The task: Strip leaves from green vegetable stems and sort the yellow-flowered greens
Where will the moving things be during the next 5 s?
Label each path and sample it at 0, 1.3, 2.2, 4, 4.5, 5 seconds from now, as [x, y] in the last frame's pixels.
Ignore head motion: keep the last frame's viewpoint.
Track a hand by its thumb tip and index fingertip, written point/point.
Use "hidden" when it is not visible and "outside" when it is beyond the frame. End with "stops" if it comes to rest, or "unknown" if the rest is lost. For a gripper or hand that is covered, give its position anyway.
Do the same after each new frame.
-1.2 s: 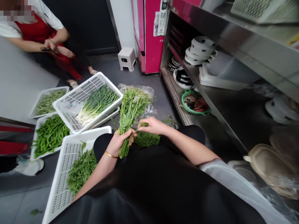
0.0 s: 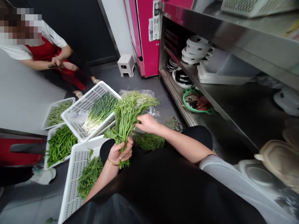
bunch of leafy green stems: [127, 123] [113, 127] [118, 128] [122, 133] [132, 123] [136, 118]
left hand: [125, 142]/[131, 143] [123, 142]/[123, 140] [126, 141]/[126, 139] [127, 139]/[132, 141] [141, 139]/[141, 131] [144, 132]/[146, 130]
right hand: [135, 124]/[138, 123] [174, 127]/[173, 124] [169, 130]/[174, 129] [121, 134]/[118, 132] [149, 124]/[149, 123] [149, 117]/[153, 118]

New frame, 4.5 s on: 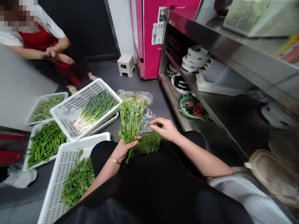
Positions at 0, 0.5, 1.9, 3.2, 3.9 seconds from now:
bunch of leafy green stems: [131, 126] [136, 121] [135, 125] [128, 128] [127, 128]
left hand: [139, 142]/[139, 134] [143, 135]/[145, 134] [139, 141]/[141, 140] [136, 140]/[136, 140] [136, 141]/[135, 137]
right hand: [149, 128]/[148, 127] [150, 120]/[153, 121] [146, 124]/[145, 123] [140, 128]/[141, 129] [153, 118]/[152, 118]

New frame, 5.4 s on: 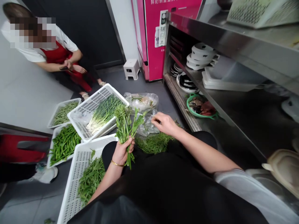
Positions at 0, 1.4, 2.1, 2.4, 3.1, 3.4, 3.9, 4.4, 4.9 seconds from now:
bunch of leafy green stems: [125, 131] [135, 130] [130, 125] [132, 124] [141, 129] [142, 129] [145, 129] [132, 128] [137, 125]
left hand: [133, 139]/[133, 139] [139, 139]/[140, 138] [136, 137]/[137, 132] [138, 139]/[138, 134] [137, 138]/[142, 144] [136, 137]/[142, 145] [143, 143]/[142, 147] [137, 137]/[133, 140] [146, 137]/[145, 135]
right hand: [154, 123]/[153, 121] [140, 136]/[143, 137] [153, 131]/[158, 134] [161, 138]/[162, 136] [149, 122]/[149, 124] [151, 126]/[151, 125] [144, 137]/[142, 132] [201, 99]/[202, 97] [150, 132]/[148, 132]

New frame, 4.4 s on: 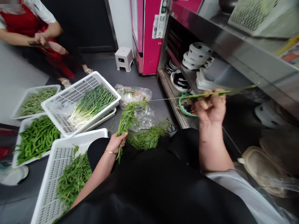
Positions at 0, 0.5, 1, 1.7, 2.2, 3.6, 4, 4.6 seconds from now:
bunch of leafy green stems: [125, 123] [132, 121] [126, 122] [121, 122] [124, 123] [97, 139] [99, 134] [119, 125]
left hand: [130, 133]/[125, 136] [141, 133]/[139, 131] [135, 133]/[134, 131] [131, 138]/[128, 136] [132, 141]/[130, 139] [106, 145]/[111, 144] [110, 143]/[114, 141] [128, 137]/[128, 134]
right hand: [204, 98]/[205, 96] [145, 128]/[143, 129] [139, 130]/[137, 124] [180, 123]/[182, 127] [145, 132]/[142, 130] [100, 135]/[99, 138] [75, 139]/[81, 136] [148, 122]/[146, 121]

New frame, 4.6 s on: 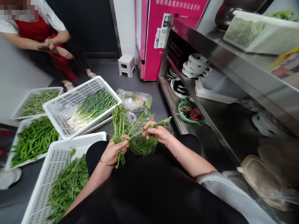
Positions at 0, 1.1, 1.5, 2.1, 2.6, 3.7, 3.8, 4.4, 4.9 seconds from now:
bunch of leafy green stems: [120, 129] [121, 132] [123, 131] [123, 132] [132, 133] [139, 133] [144, 135] [137, 132] [132, 135]
handful of plucked green leaves: hidden hidden [165, 129] [168, 121] [158, 143] hidden hidden [175, 146] [173, 144]
left hand: [128, 142]/[128, 138] [130, 143]/[128, 144] [132, 146]/[129, 145] [129, 146]/[127, 149] [135, 147]/[134, 149] [143, 150]/[140, 151] [145, 152]/[140, 154] [138, 142]/[142, 142] [132, 144]/[133, 145]
right hand: [148, 127]/[147, 126] [135, 141]/[137, 142] [157, 122]/[154, 127] [167, 110]/[163, 114] [154, 128]/[155, 134] [150, 145]/[152, 144] [149, 149]/[151, 150] [163, 128]/[165, 130] [155, 136]/[149, 136]

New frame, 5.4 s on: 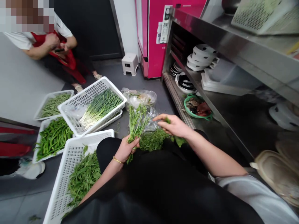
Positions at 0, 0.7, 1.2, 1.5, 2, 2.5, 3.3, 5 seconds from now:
bunch of leafy green stems: [136, 127] [133, 127] [139, 132] [144, 137] [136, 136] [132, 139] [136, 120] [145, 128]
handful of plucked green leaves: [175, 134] [173, 114] [181, 116] [178, 115] [174, 112] [25, 196] hidden hidden
left hand: [140, 139]/[138, 140] [133, 141]/[136, 140] [133, 145]/[129, 150] [136, 149]/[134, 153] [129, 151]/[127, 155] [134, 145]/[133, 149] [137, 135]/[140, 130] [139, 142]/[143, 146]
right hand: [159, 122]/[154, 118] [167, 95]/[167, 98] [168, 113]/[166, 110] [150, 126]/[148, 128] [163, 109]/[163, 106] [84, 125]/[83, 118] [166, 116]/[162, 113] [169, 112]/[167, 111]

